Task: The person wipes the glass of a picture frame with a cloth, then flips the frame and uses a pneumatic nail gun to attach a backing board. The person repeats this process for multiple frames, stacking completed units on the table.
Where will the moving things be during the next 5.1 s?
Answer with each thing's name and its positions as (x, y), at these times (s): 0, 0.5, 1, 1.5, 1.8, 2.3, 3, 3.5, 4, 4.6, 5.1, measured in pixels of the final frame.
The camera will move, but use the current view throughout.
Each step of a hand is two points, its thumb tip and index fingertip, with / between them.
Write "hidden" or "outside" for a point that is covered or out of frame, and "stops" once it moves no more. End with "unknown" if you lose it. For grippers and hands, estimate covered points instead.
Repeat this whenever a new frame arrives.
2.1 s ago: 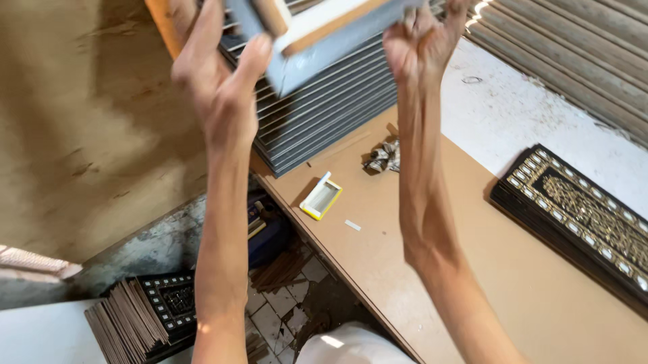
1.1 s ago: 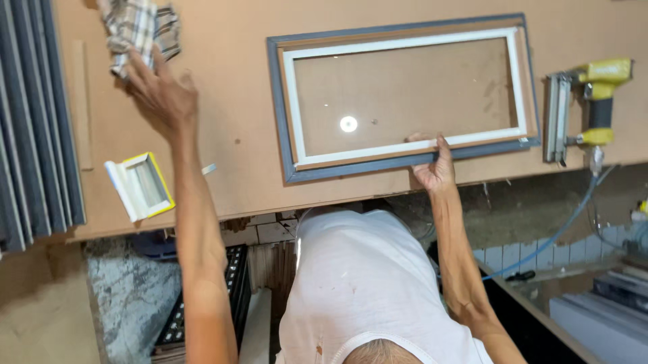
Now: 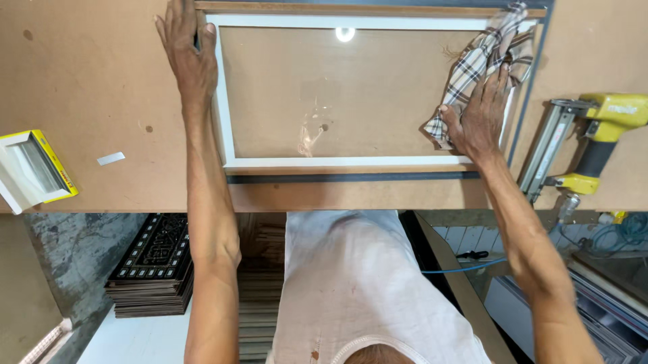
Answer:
grey picture frame with glass: (367, 91) (369, 96) (341, 95) (366, 99) (380, 89) (376, 94) (378, 89) (383, 82) (380, 82) (371, 91) (357, 86)
plaid cloth: (480, 73) (250, 85) (463, 134) (430, 72) (251, 66) (321, 59) (253, 87) (427, 82) (419, 82) (244, 86) (478, 104)
left hand: (214, 16)/outside (223, 23)/outside (215, 29)/(194, 0) (213, 28)/outside (213, 11)/outside (219, 11)/outside (210, 0)/outside (261, 11)/outside (105, 89)/(108, 97) (214, 95)/(195, 68) (224, 101)/(197, 71)
right hand: (434, 107)/(474, 76) (240, 139)/(248, 98) (417, 143)/(462, 138) (411, 117)/(429, 64) (250, 112)/(253, 58) (316, 98)/(332, 43) (243, 130)/(250, 79) (405, 117)/(423, 84) (389, 116)/(413, 81) (231, 122)/(233, 78) (432, 117)/(475, 96)

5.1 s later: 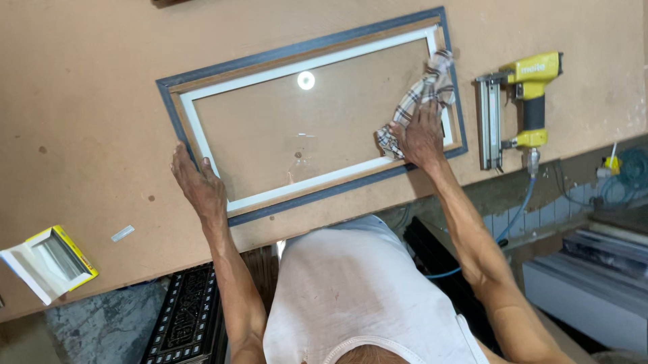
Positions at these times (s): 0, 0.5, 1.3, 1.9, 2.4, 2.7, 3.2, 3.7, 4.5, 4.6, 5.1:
grey picture frame with glass: (316, 117) (324, 128) (324, 128) (324, 128) (324, 128) (324, 128) (324, 128) (310, 106) (319, 102) (322, 117) (322, 128)
plaid cloth: (418, 101) (190, 115) (46, 135) stops
calligraphy panel with brown board back: hidden outside outside outside outside (308, 55) (310, 82) (308, 112) (324, 106) (328, 120) (329, 131)
left hand: (208, 161)/(180, 143) (184, 136)/(168, 125) outside outside outside (95, 94)/(123, 90) (177, 137)/(166, 124) (215, 171)/(196, 167) (212, 181)/(191, 176) (210, 184)/(189, 179) (203, 186)/(189, 181)
right hand: (386, 123)/(415, 96) (340, 92)/(324, 71) outside outside outside outside/(480, 0) (452, 55)/(451, 36) (447, 108)/(453, 85) (444, 119)/(453, 91) stops

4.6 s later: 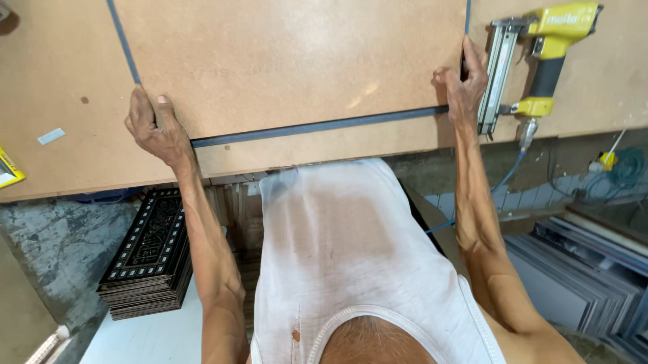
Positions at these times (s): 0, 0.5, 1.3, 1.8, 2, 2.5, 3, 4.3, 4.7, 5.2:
grey picture frame with glass: (304, 38) (301, 52) (301, 55) (300, 48) (300, 37) (298, 38) (303, 34) (296, 44) (295, 42) (294, 48)
calligraphy panel with brown board back: (304, 38) (301, 52) (300, 55) (300, 48) (300, 37) (298, 37) (302, 33) (296, 43) (294, 41) (293, 48)
left hand: (163, 97)/(140, 87) (153, 98)/(140, 89) (216, 145)/(148, 109) (214, 146)/(156, 110) (215, 145)/(160, 111) (287, 134)/(279, 86) (341, 140)/(329, 90) (211, 147)/(151, 110) (212, 144)/(157, 114) (211, 143)/(157, 115)
right hand: (446, 70)/(463, 35) (446, 68)/(462, 36) (438, 112)/(461, 71) (443, 109)/(464, 73) (443, 110)/(463, 75) (385, 22)/outside (298, 6)/outside outside outside (444, 46)/(454, 46)

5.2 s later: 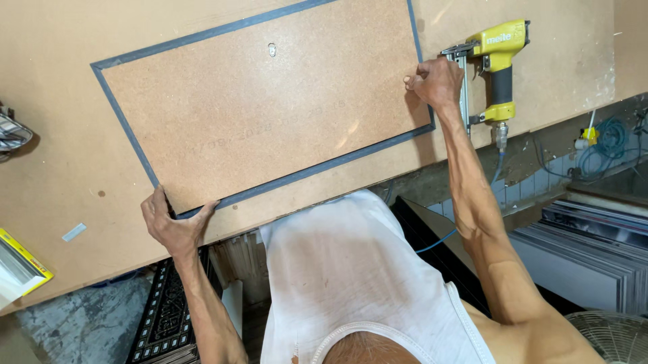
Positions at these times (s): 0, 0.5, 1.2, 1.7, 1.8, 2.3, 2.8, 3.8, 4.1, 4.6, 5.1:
grey picture frame with glass: (275, 105) (273, 108) (262, 116) (266, 118) (264, 119) (271, 130) (272, 129) (261, 124) (267, 116) (272, 103) (278, 101)
calligraphy panel with brown board back: (275, 105) (273, 108) (262, 116) (266, 118) (264, 119) (271, 130) (272, 129) (261, 124) (267, 116) (272, 103) (278, 101)
yellow pneumatic nail gun: (494, 69) (494, 69) (477, 83) (500, 86) (486, 113) (474, 137) (483, 105) (515, 52) (521, 75) (570, 52) (487, 18)
left hand: (216, 202)/(164, 188) (221, 203)/(163, 184) (405, 43)/outside (404, 45)/(400, 21) (405, 46)/(403, 21) (410, 47)/(404, 43) (403, 38)/(408, 35) (396, 17)/outside (324, 28)/outside (196, 47)/(181, 38) (193, 46)/(175, 38)
right hand: (405, 77)/(413, 75) (409, 78)/(417, 77) (474, 102)/(488, 83) (493, 125)/(489, 100) (495, 135)/(488, 104) (489, 153)/(480, 122) (497, 117)/(500, 102) (507, 87)/(505, 73) (510, 86)/(509, 82) (560, 53)/(561, 42) (480, 15)/(478, 9)

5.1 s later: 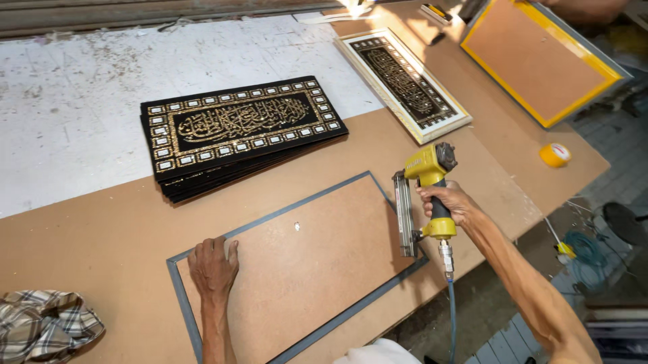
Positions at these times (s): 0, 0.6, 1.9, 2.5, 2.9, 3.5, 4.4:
grey picture frame with glass: (299, 271) (308, 277) (304, 276) (304, 277) (290, 277) (282, 279) (275, 279)
calligraphy panel with brown board back: (299, 271) (308, 277) (304, 276) (304, 277) (290, 277) (282, 279) (275, 279)
yellow pneumatic nail gun: (427, 192) (400, 193) (360, 215) (354, 214) (294, 230) (278, 232) (237, 250)
left hand: (235, 243)/(223, 239) (236, 256)/(221, 252) (250, 260)/(232, 257) (253, 258)/(235, 252) (236, 264)/(218, 253) (244, 258)/(222, 247) (241, 302)/(221, 295)
right hand: (422, 191)/(419, 188) (398, 199)/(392, 192) (366, 232)/(355, 222) (361, 235)/(350, 225) (304, 249)/(290, 239) (288, 253)/(277, 242) (259, 265)/(244, 259)

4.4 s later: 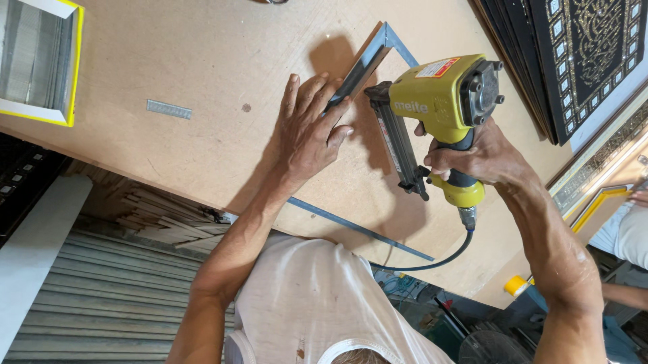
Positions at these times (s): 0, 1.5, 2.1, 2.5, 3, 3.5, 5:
grey picture frame with glass: (400, 167) (395, 168) (392, 166) (386, 170) (374, 172) (345, 154) (428, 192)
calligraphy panel with brown board back: (400, 167) (395, 168) (392, 166) (386, 170) (374, 172) (345, 154) (403, 207)
yellow pneumatic nail gun: (437, 121) (377, 238) (380, 259) (402, 279) (409, 291) (423, 290) (507, 252)
left hand: (350, 131)/(348, 102) (300, 179)/(323, 179) (304, 180)/(321, 179) (353, 219)/(367, 214) (351, 222)/(362, 213) (382, 234)/(393, 229) (318, 17)/outside
right hand: (431, 163)/(424, 132) (367, 267)/(364, 239) (368, 283)/(368, 255) (383, 300)/(386, 274) (394, 310)/(398, 286) (406, 307)/(410, 288) (470, 284)/(475, 273)

